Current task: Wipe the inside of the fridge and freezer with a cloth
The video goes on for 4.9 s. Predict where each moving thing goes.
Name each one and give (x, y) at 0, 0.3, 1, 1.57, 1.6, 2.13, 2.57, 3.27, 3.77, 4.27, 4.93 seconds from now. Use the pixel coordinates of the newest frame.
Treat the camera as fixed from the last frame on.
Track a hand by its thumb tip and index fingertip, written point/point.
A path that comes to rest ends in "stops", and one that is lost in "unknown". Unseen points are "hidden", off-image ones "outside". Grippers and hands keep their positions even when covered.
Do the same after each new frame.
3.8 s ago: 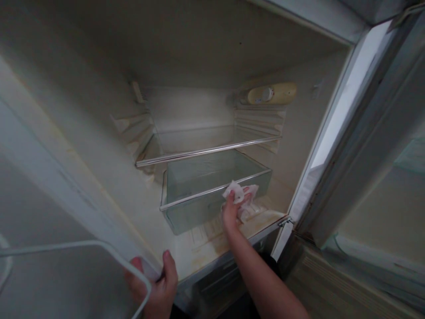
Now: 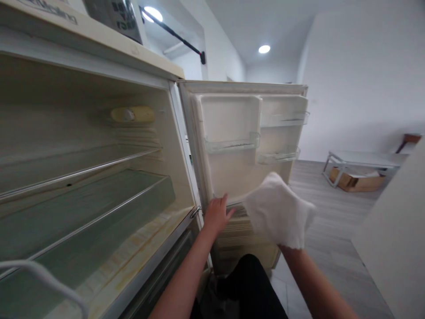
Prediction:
white cleaning cloth: hidden (271, 110) (227, 153) (230, 147) (230, 146) (227, 145) (256, 100) (238, 104) (209, 137) (236, 112) (276, 105)
left hand: (233, 208)/(229, 200) (233, 212)/(228, 213) (231, 214)/(225, 216) (230, 214)/(224, 216) (230, 214)/(224, 216) (232, 212)/(226, 214) (233, 209)/(229, 212) (230, 214)/(224, 217) stops

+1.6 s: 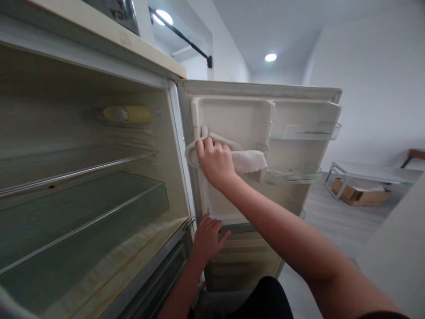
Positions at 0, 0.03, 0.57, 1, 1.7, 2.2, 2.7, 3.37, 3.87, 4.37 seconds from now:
white cleaning cloth: (232, 157) (233, 156) (230, 154) (266, 107) (245, 110) (209, 145) (242, 118) (286, 113) (285, 121) hidden
white fridge door with clear shelves: (259, 159) (259, 159) (256, 159) (246, 160) (253, 163) (255, 163) (252, 158) (247, 164) (249, 164) (251, 165)
right hand: (204, 151)/(203, 148) (203, 150)/(202, 149) (242, 159)/(239, 152) (262, 89)/(266, 82) (235, 130)/(234, 110) (215, 147)/(207, 149) (239, 129)/(236, 125) (292, 111)/(298, 106) (280, 122)/(289, 124) unknown

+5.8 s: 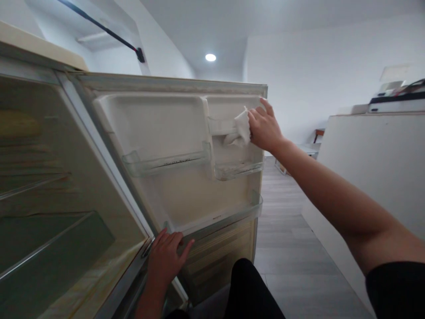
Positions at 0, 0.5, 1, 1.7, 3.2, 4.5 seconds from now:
white cleaning cloth: (240, 129) (225, 174) (226, 148) (239, 150) (254, 171) (258, 178)
right hand: (244, 130)/(239, 117) (234, 164)/(223, 161) (233, 152)/(234, 153) (241, 153)/(245, 140) (247, 187)/(243, 175) (269, 170)/(262, 166)

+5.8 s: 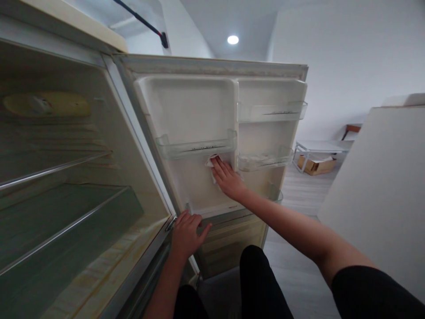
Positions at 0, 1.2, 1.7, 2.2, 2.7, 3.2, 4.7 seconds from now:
white cleaning cloth: (214, 166) (196, 182) (201, 196) (207, 191) (202, 206) (254, 175) (198, 215)
left hand: (209, 224)/(201, 228) (209, 223)/(202, 227) (208, 225)/(201, 229) (211, 222)/(203, 227) (209, 224)/(202, 228) (212, 221)/(204, 227) (204, 234)/(194, 217)
right hand: (216, 179)/(209, 170) (208, 193)/(200, 186) (213, 197)/(205, 196) (218, 200)/(209, 193) (214, 205)/(207, 208) (260, 182)/(256, 182) (196, 221)/(195, 221)

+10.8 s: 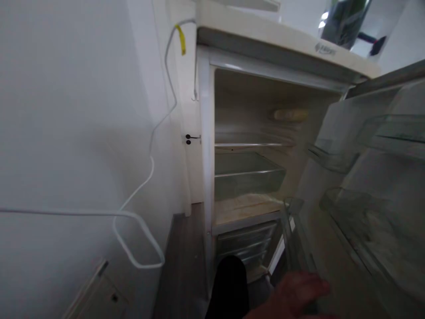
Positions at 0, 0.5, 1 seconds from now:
white fridge door with clear shelves: hidden (285, 152) (269, 136)

